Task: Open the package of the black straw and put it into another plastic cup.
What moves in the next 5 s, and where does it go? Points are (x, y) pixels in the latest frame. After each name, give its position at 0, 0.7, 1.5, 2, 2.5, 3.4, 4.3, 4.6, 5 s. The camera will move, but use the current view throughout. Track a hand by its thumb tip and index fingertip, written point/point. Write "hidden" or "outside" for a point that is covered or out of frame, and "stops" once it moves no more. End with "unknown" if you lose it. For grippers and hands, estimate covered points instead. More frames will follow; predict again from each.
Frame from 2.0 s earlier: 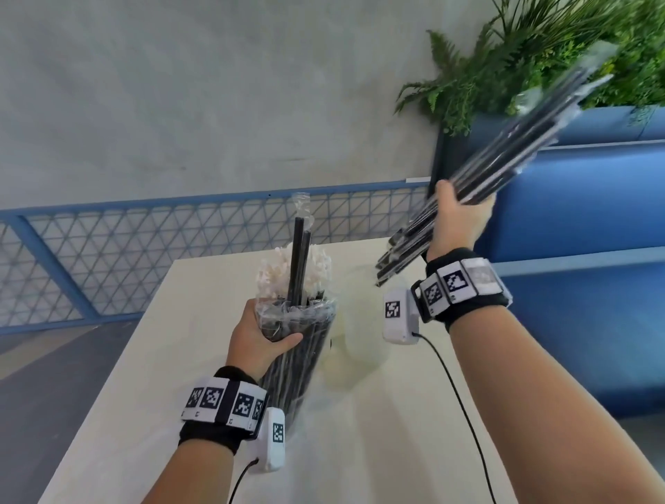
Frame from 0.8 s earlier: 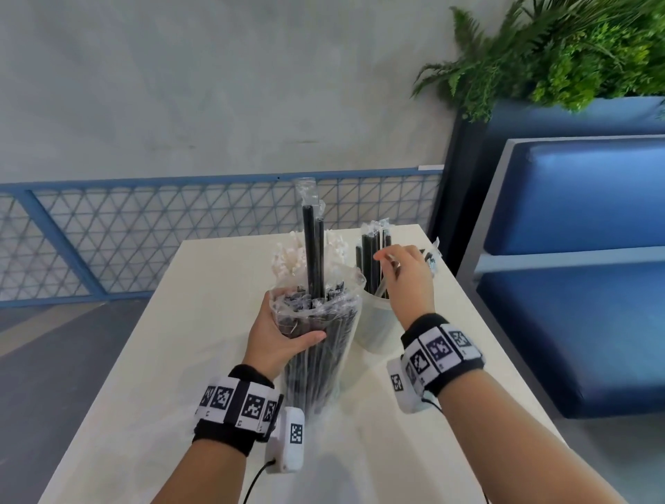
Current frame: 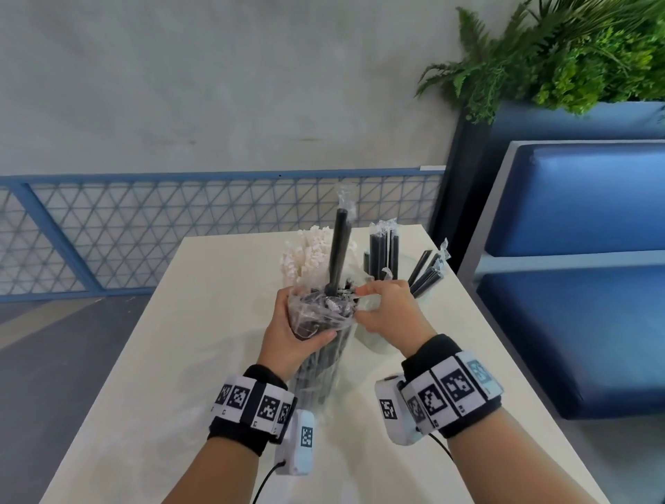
clear plastic straw package: (318, 348) (309, 354) (304, 348) (305, 346) (305, 347) (306, 341) (299, 337) stops
bunch of wrapped black straws: hidden (322, 316) (340, 285) (340, 280) (367, 250) (391, 234) (468, 198) (426, 228) (400, 263)
left hand: (337, 336)/(308, 291) (324, 345)/(301, 296) (319, 331)/(289, 285) (319, 331)/(295, 286) (320, 333)/(298, 289) (308, 297)/(299, 285) (299, 290)/(290, 280) stops
right hand: (357, 313)/(353, 291) (312, 328)/(330, 300) (328, 254)/(340, 234) (318, 273)/(332, 259) (350, 219)/(359, 215) (390, 199)/(396, 200) (471, 156)/(488, 153) (411, 198)/(427, 186) (379, 250)/(395, 248)

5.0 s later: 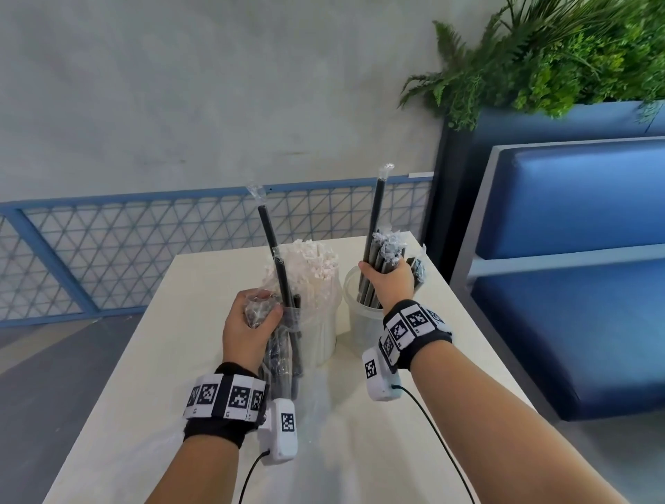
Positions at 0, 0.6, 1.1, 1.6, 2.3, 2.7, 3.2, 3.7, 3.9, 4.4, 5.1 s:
clear plastic straw package: (281, 353) (283, 348) (283, 351) (281, 345) (270, 369) (273, 375) (282, 375) (286, 372) (289, 372) (290, 372) (283, 367)
bunch of wrapped black straws: hidden hidden hidden hidden (281, 338) (285, 340) (297, 341) (337, 285) (331, 288) (346, 275) (397, 224)
left hand: (281, 307)/(270, 296) (284, 308)/(274, 296) (284, 309)/(274, 295) (286, 306)/(272, 294) (291, 372)/(275, 337) (291, 371)/(273, 330) (293, 367)/(284, 342) (293, 361)/(284, 343) (296, 360)/(285, 343) (294, 358)/(285, 340) (288, 351)/(275, 339)
right hand: (360, 260)/(377, 258) (360, 257)/(354, 252) (374, 273)/(380, 256) (311, 292)/(308, 287) (255, 355)/(269, 320) (256, 360)/(270, 329) (270, 335)/(282, 330) (326, 260)/(330, 261) (308, 284)/(316, 278) (333, 257)/(343, 255) (378, 209)/(390, 200)

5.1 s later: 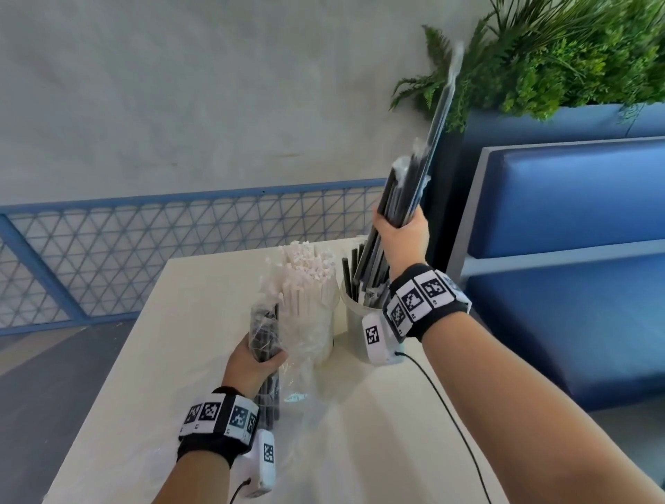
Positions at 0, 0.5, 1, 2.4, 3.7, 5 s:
clear plastic straw package: (283, 369) (281, 367) (280, 370) (275, 371) (309, 359) (300, 309)
bunch of wrapped black straws: (395, 223) (380, 249) (372, 272) (372, 272) hidden hidden
bunch of wrapped black straws: (267, 362) (264, 361) (263, 363) (273, 361) (361, 268) (373, 241)
left hand: (287, 352)/(273, 341) (284, 352)/(273, 340) (284, 353)/(274, 341) (298, 370)/(284, 329) (302, 358)/(308, 343) (280, 323)/(296, 313)
right hand: (375, 209)/(387, 200) (366, 221)/(397, 205) (381, 228)/(396, 208) (264, 359)/(273, 332) (359, 239)/(352, 247) (357, 235)/(365, 226)

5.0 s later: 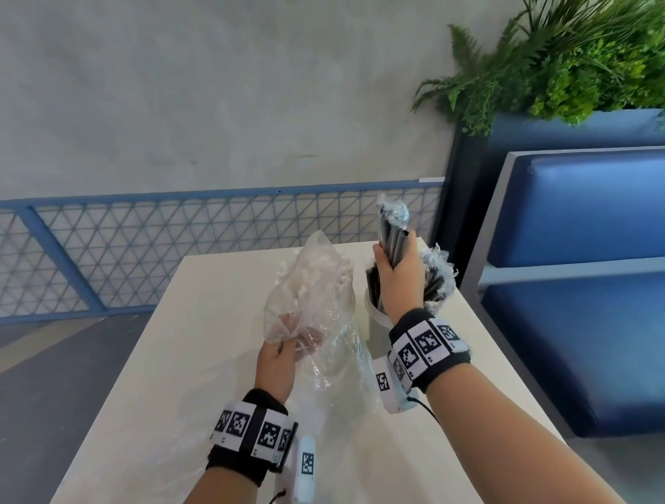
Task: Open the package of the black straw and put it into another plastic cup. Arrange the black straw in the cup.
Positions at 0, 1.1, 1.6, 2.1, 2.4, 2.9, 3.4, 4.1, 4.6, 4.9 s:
clear plastic straw package: (315, 317) (269, 356) (250, 420) (220, 448) (226, 456) (203, 455) (204, 449) (228, 420) stops
bunch of wrapped black straws: (394, 249) (408, 286) stops
left hand: (294, 330)/(311, 321) (251, 343)/(256, 344) (205, 389)/(193, 412) (175, 431)/(180, 439) (219, 401)/(210, 418) (271, 430)/(261, 390) (280, 473)/(245, 399) (351, 390)/(333, 333) (421, 328)/(376, 283) (427, 322)/(390, 272)
right hand: (378, 243)/(386, 233) (346, 386)/(336, 380) (322, 399)/(318, 404) (287, 471)/(291, 409) (290, 499)/(286, 438) (298, 466)/(291, 434) (309, 480)/(322, 403) (349, 390)/(358, 367) (417, 314)/(436, 264) (399, 307)/(422, 262)

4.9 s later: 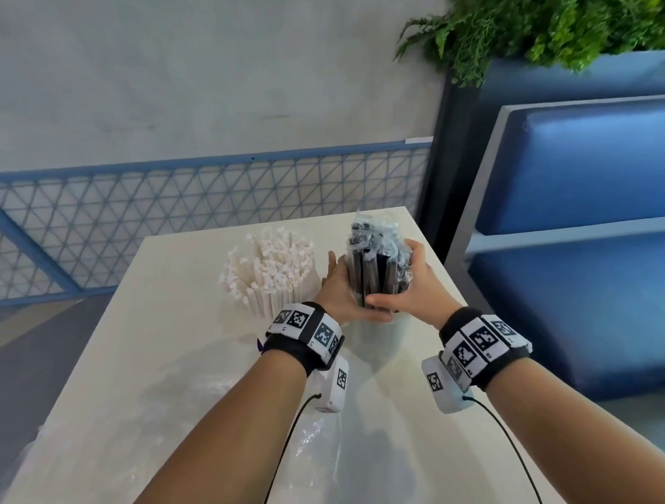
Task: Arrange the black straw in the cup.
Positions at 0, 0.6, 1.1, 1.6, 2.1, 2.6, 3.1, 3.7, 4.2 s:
clear plastic straw package: (187, 421) (187, 421) (187, 421) (187, 421) (187, 421) (197, 460) (200, 451) (196, 455) (201, 431)
bunch of wrapped black straws: (376, 268) (383, 269) (381, 270) (380, 254) (379, 269) stops
left hand: (399, 314)/(361, 254) (396, 271)/(349, 191) (390, 298)/(336, 224) (387, 260)/(353, 212) (280, 366)/(276, 355) (196, 424)/(201, 376) (196, 379)/(176, 346) (155, 410)/(141, 429) (153, 404)/(153, 385)
right hand: (367, 298)/(396, 243) (380, 266)/(408, 200) (385, 285)/(424, 211) (377, 250)/(395, 202) (356, 319)/(351, 314) (246, 428)/(238, 375) (229, 402)/(232, 398) (224, 400)/(215, 412) (248, 365)/(238, 363)

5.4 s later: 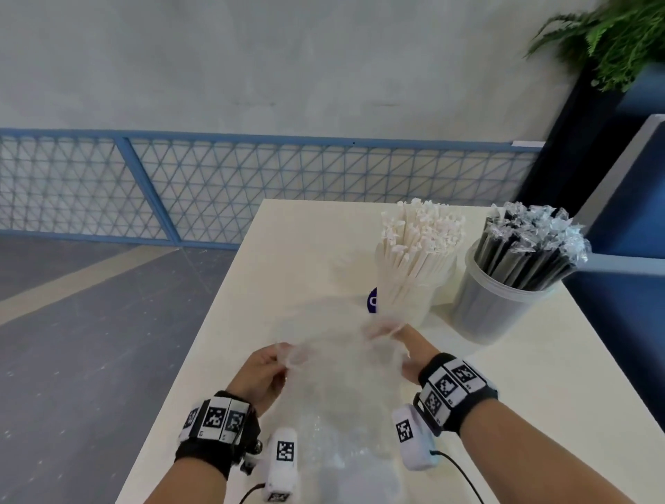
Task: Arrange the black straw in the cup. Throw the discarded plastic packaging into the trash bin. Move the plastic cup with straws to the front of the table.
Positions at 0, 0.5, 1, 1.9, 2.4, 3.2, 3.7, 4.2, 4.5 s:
clear plastic straw package: (341, 395) (420, 420) hidden hidden hidden hidden hidden hidden hidden
left hand: (303, 365)/(311, 358) (348, 352)/(370, 345) unknown
right hand: (369, 339)/(362, 334) (448, 387)/(447, 364) unknown

